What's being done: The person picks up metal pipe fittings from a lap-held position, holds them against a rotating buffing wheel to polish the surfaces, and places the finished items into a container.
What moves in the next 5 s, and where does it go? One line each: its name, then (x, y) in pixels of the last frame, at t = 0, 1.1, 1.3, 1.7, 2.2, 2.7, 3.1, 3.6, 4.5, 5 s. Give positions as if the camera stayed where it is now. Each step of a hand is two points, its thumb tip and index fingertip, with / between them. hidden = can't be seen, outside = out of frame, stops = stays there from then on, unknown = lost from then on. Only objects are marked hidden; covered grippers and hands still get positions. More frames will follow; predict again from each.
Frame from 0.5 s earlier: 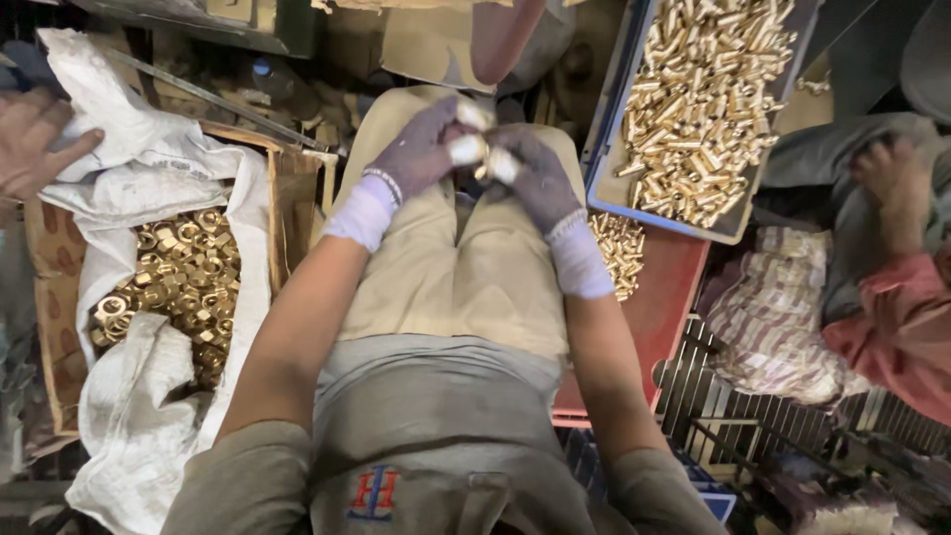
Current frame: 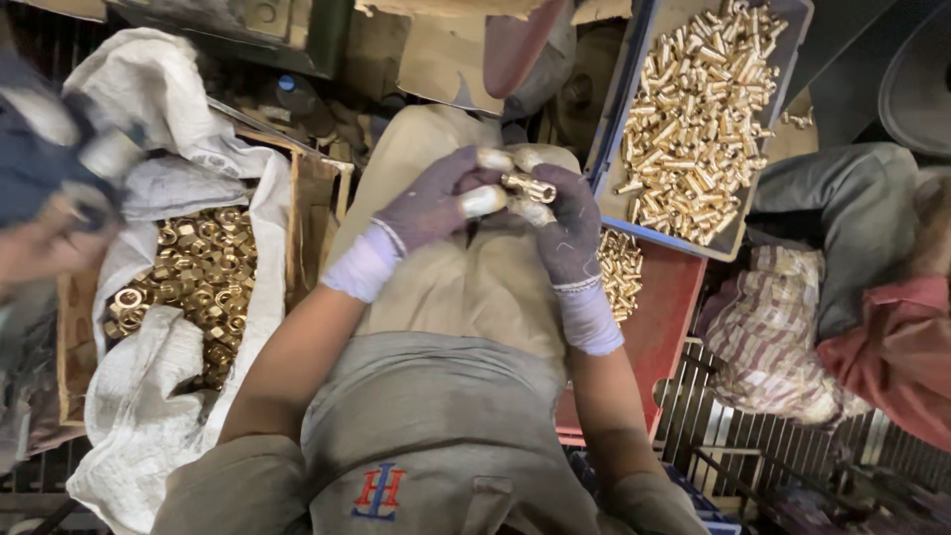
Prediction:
brass pipe fitting: (529, 189) (486, 109) (487, 106) (491, 105) (493, 124) (532, 142) hidden hidden hidden hidden
brass pipe fitting: hidden hidden hidden hidden hidden hidden hidden hidden (475, 194) (496, 164)
left hand: (497, 190)/(506, 157) (472, 105)/(471, 106) (474, 104)/(471, 103) (478, 109)/(478, 99) (478, 112)/(476, 104) (518, 148)/(519, 128) (469, 162)/(467, 150) (378, 185)/(369, 158) (457, 192)/(455, 171) (470, 166)/(482, 150)
right hand: (521, 201)/(537, 170) (504, 97)/(499, 95) (495, 116)/(500, 92) (498, 114)/(502, 92) (508, 108)/(500, 110) (540, 149)/(539, 137) (603, 264)/(618, 261) (606, 184)/(630, 175) (490, 209)/(492, 165) (497, 174)/(509, 147)

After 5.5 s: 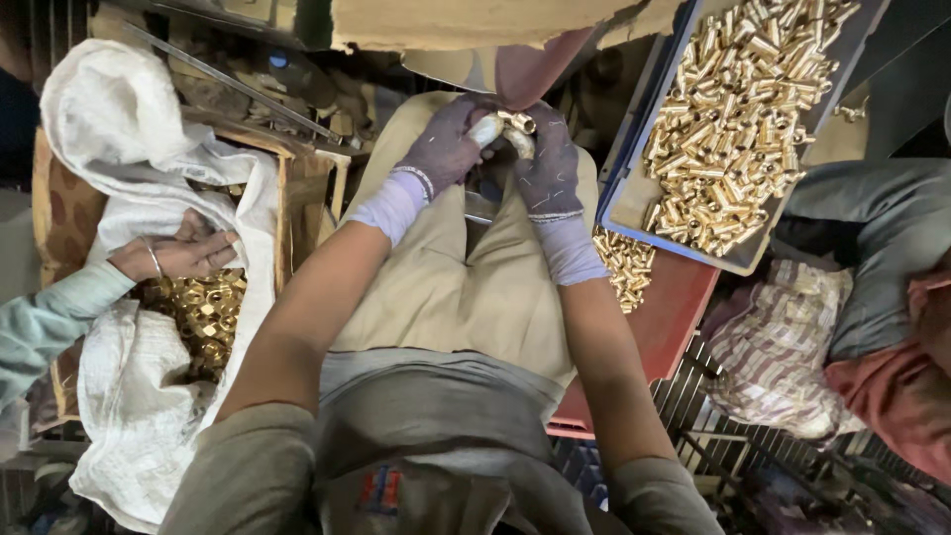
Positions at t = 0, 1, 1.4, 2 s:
right hand: (525, 140)/(531, 108) (528, 140)/(530, 110) (518, 130)/(528, 114) (519, 153)/(520, 133)

